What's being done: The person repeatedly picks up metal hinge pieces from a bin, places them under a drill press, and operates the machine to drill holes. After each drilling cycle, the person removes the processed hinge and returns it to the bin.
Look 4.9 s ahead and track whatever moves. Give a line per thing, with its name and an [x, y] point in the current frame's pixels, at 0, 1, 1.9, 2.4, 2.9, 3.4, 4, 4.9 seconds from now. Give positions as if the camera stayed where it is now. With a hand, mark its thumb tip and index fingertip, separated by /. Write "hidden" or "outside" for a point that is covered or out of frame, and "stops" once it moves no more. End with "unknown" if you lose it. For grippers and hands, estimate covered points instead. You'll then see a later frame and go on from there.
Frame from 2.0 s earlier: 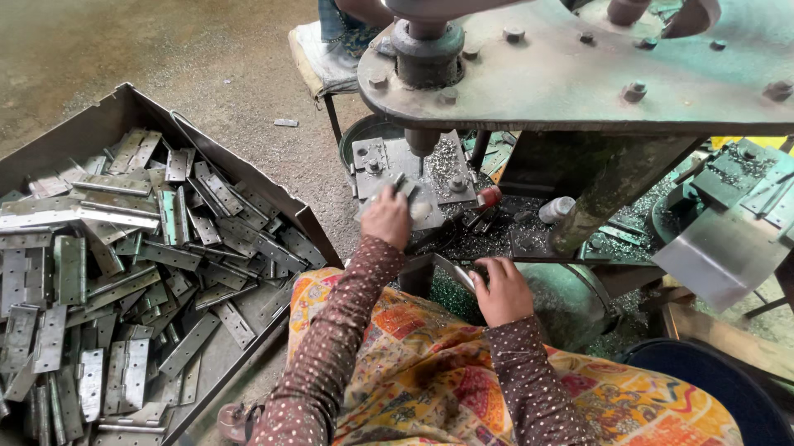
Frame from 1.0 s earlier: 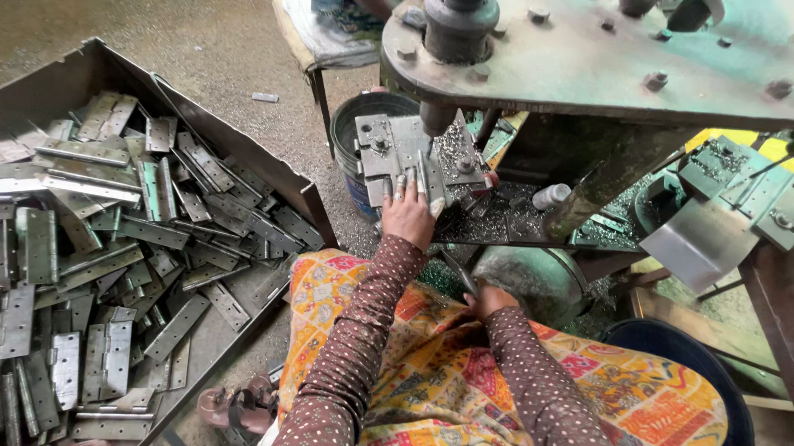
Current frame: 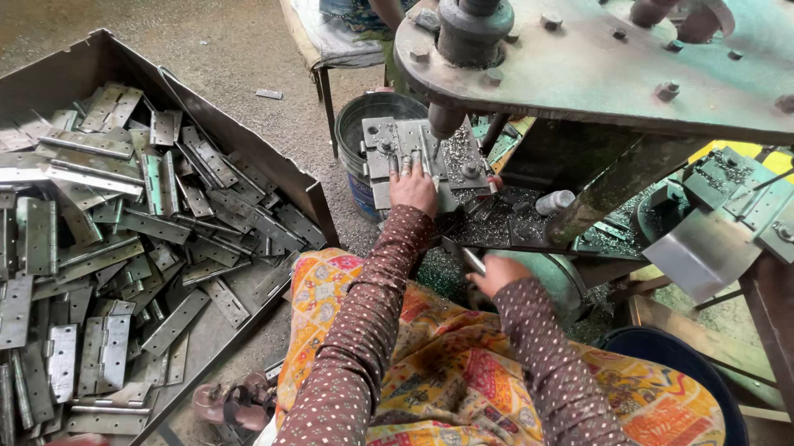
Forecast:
drill press feed lever: [469, 258] [464, 278] [478, 265] [480, 263] [480, 271] [471, 273] [469, 271] [463, 282]
steel butt hinge: [176, 323] [176, 323] [176, 323] [193, 313] [204, 315] [376, 197] [442, 184] [422, 168]
left hand: [427, 190]/[424, 182] [418, 187]/[415, 182] [228, 283]/[204, 276] [196, 321]/[191, 310] [202, 318]/[188, 310] [346, 185]/[341, 170] [439, 211]/[427, 195] [424, 197]/[419, 188]
right hand: [472, 282]/[488, 278] [466, 300]/[481, 291] [478, 282]/[496, 276] [479, 282]/[498, 276] [478, 287]/[498, 283] [471, 291]/[490, 288] [475, 292]/[492, 288] [463, 298]/[474, 291]

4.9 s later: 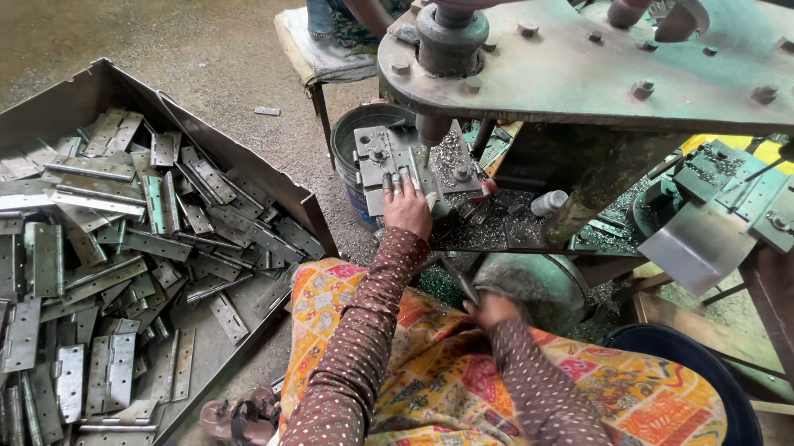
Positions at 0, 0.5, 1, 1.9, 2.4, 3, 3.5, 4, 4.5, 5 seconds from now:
drill press feed lever: [462, 282] [462, 264] [460, 281] [466, 270] [470, 270] [467, 266] [468, 269] [465, 268] [461, 282] [466, 277]
steel butt hinge: [413, 173] [411, 161] [412, 160] [413, 174] [435, 208] [398, 191] [425, 200] [421, 187] [419, 189] [415, 167]
left hand: [418, 201]/[413, 193] [419, 201]/[415, 197] [417, 200]/[414, 194] [419, 215]/[414, 215] [422, 210]/[413, 200] [398, 218]/[383, 214] [440, 223]/[421, 208] [435, 221]/[419, 200] [424, 217]/[418, 208] [421, 200]/[416, 193]
right hand: [462, 298]/[473, 291] [473, 290]/[488, 287] [466, 304]/[477, 297] [479, 268]/[488, 264] [481, 264]/[494, 255] [478, 264]/[489, 252] [471, 277]/[483, 263] [472, 290]/[484, 281] [466, 302]/[478, 293] [467, 300]/[480, 293]

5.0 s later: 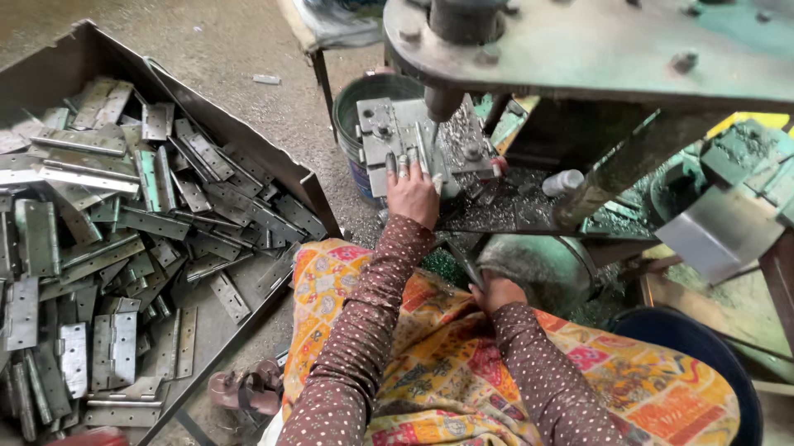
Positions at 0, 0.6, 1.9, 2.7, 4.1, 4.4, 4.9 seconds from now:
drill press feed lever: [468, 266] [465, 269] [468, 266] [480, 256] [474, 263] stops
steel butt hinge: [419, 151] [419, 134] [417, 125] [417, 118] stops
steel butt hinge: [176, 343] [176, 343] [176, 343] [177, 348] [298, 202] [421, 163] [430, 169]
left hand: [425, 186]/[419, 178] [425, 178]/[420, 173] [422, 168]/[417, 165] [231, 316]/[199, 305] [312, 213]/[290, 195] [433, 185]/[405, 176] [439, 186]/[420, 174]
right hand: [469, 290]/[482, 283] [471, 288]/[481, 278] [467, 286]/[481, 283] [482, 276]/[499, 266] [473, 281]/[490, 274] [474, 280]/[493, 272] [471, 284]/[489, 278]

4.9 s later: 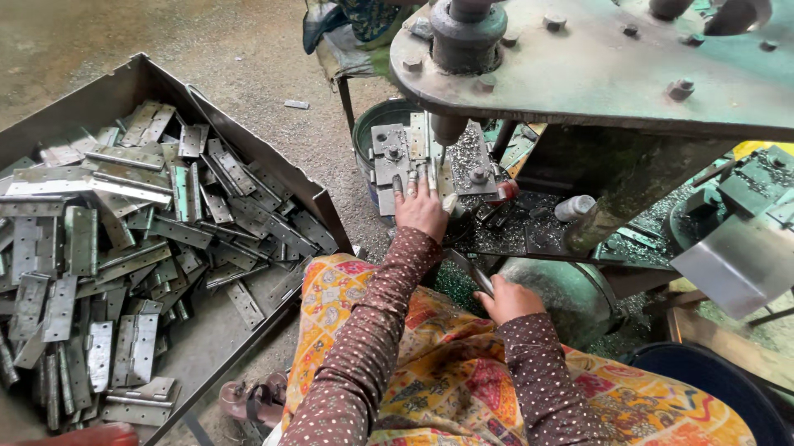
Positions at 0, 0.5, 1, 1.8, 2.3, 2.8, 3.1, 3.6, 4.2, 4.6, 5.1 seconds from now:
drill press feed lever: [478, 276] [472, 278] [472, 284] [475, 278] [471, 286] [478, 270] [474, 282] [468, 261] [471, 261] [465, 264] [469, 282]
steel butt hinge: [431, 181] [428, 178] [422, 167] [422, 151] [426, 154] [425, 148] [426, 136] [435, 189] [423, 170] [417, 196] [429, 181]
left hand: [447, 197]/[429, 185] [434, 208]/[427, 197] [431, 190]/[425, 180] [435, 189]/[429, 190] [430, 193]/[427, 190] [425, 183]/[424, 183] [423, 178]/[421, 182] [427, 231]/[431, 212] [436, 173]/[424, 166] [433, 224]/[414, 199] [434, 206]/[423, 192]
right hand: [478, 295]/[497, 291] [475, 302]/[488, 292] [477, 299]/[486, 292] [484, 305]/[497, 298] [475, 301]/[487, 293] [481, 291]/[498, 289] [475, 312]/[486, 307] [486, 269]/[500, 256] [486, 271]/[498, 259] [483, 274]/[493, 264] [474, 302]/[488, 298]

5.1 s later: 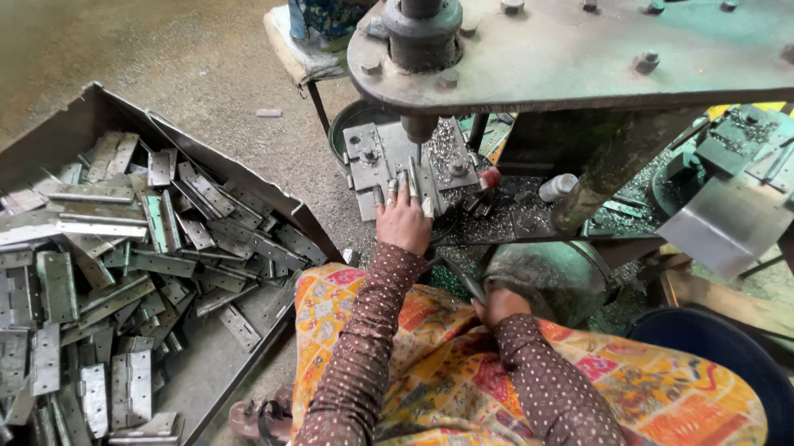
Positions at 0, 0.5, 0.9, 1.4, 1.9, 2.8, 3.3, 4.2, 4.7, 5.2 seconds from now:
drill press feed lever: [465, 280] [468, 262] [463, 279] [463, 290] [466, 263] [467, 275] [485, 257] [484, 259] [476, 268] [470, 267]
steel butt hinge: [413, 186] [408, 172] [401, 169] [400, 168] [399, 151] [398, 144] [400, 137] stops
steel butt hinge: [131, 388] [131, 388] [131, 388] [131, 388] [131, 388] [131, 388] [131, 388] [152, 358] [215, 322] [401, 188]
left hand: [422, 209]/[409, 197] [415, 202]/[410, 190] [410, 205]/[407, 202] [409, 202]/[407, 198] [412, 194]/[408, 196] [412, 184]/[404, 181] [245, 286]/[217, 283] [193, 360]/[170, 348] [221, 318]/[198, 308] [415, 199]/[390, 185]
right hand: [472, 300]/[486, 293] [476, 288]/[490, 281] [469, 301]/[482, 290] [468, 310]/[479, 305] [470, 289]/[487, 281] [472, 297]/[486, 290] [492, 281]/[512, 273] [489, 281]/[510, 273] [480, 290]/[498, 282] [474, 289]/[494, 282]

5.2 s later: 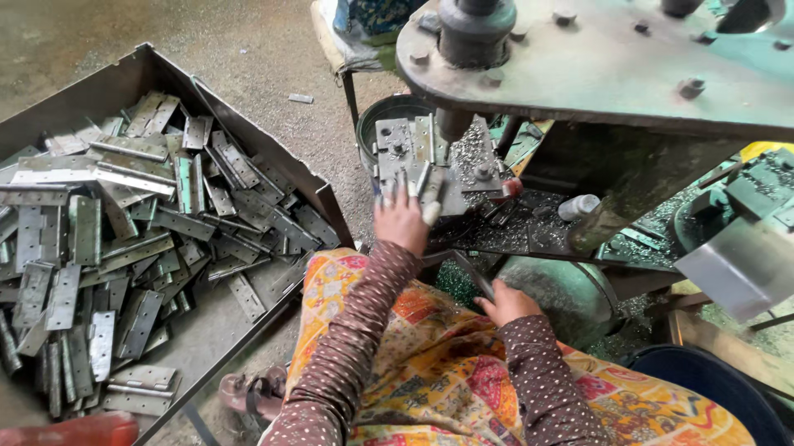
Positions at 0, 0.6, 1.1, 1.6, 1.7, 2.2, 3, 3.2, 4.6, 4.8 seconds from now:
drill press feed lever: [476, 278] [467, 288] [474, 271] [464, 289] [474, 286] [472, 289] [471, 285] [472, 274] [476, 277] [472, 290]
steel butt hinge: [421, 186] [428, 182] [422, 177] [415, 175] [419, 174] [420, 153] [423, 137] [428, 158] [437, 183] [433, 180]
left hand: [432, 202]/[408, 184] [438, 215]/[424, 201] [430, 214]/[426, 202] [431, 205]/[424, 200] [428, 204]/[424, 199] [429, 194]/[424, 194] [423, 179]/[420, 179] [434, 209]/[426, 206] [442, 212]/[430, 196] [430, 202]/[419, 186]
right hand: [478, 300]/[499, 295] [469, 307]/[485, 304] [480, 296]/[494, 296] [470, 310]/[484, 304] [474, 305]/[488, 300] [474, 311]/[487, 305] [470, 299]/[489, 299] [483, 277]/[500, 264] [477, 294]/[495, 282] [471, 308]/[487, 303]

